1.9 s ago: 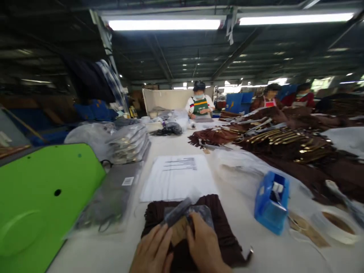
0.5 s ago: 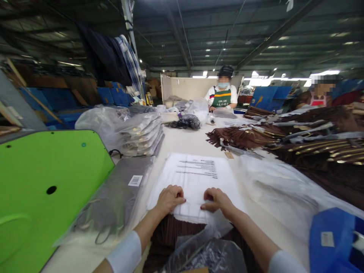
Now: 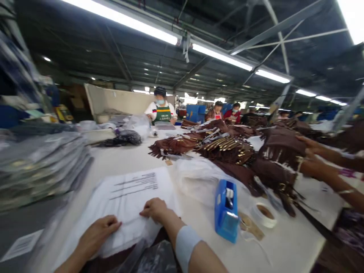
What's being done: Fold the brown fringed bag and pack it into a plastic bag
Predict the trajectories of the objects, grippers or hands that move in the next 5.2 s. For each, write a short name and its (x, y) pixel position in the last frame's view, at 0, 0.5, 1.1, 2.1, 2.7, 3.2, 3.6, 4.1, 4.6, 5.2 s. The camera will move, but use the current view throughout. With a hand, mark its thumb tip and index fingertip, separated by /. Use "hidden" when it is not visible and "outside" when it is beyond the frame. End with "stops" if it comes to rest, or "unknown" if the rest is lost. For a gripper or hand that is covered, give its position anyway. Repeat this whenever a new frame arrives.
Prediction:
brown fringed bag: (139, 262) (139, 262) (139, 262) (139, 262) (139, 262) (139, 262) (139, 262) (139, 262) outside outside
clear plastic bag with printed text: (128, 203) (136, 202) (135, 203) (138, 201) (139, 204) (137, 205) (135, 207) (136, 209) (133, 219) (132, 231)
left hand: (124, 221)/(117, 231) (129, 213)/(124, 218) (126, 226)/(127, 222) (67, 244)/(77, 244) (72, 232)/(61, 238) (82, 253)/(86, 255) (77, 257)/(84, 267) (71, 269)/outside outside outside
right hand: (143, 214)/(148, 211) (142, 232)/(140, 219) (143, 214)/(147, 211) (181, 203)/(180, 204) unknown

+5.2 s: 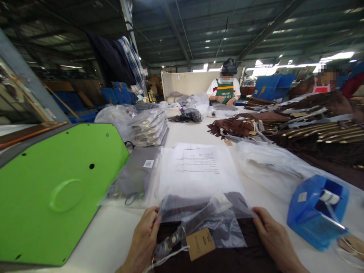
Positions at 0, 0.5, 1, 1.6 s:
brown fringed bag: (206, 237) (208, 246) (215, 249) (212, 244)
left hand: (160, 216)/(160, 223) (161, 213)/(167, 203) (178, 209)/(178, 215) (155, 223)/(164, 216)
right hand: (254, 214)/(250, 212) (250, 213)/(241, 204) (239, 207)/(234, 206) (256, 222)/(250, 216)

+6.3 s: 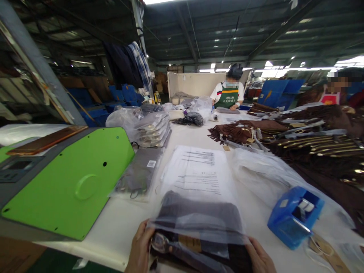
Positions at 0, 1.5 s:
left hand: (153, 226)/(154, 219) (205, 251)/(218, 242)

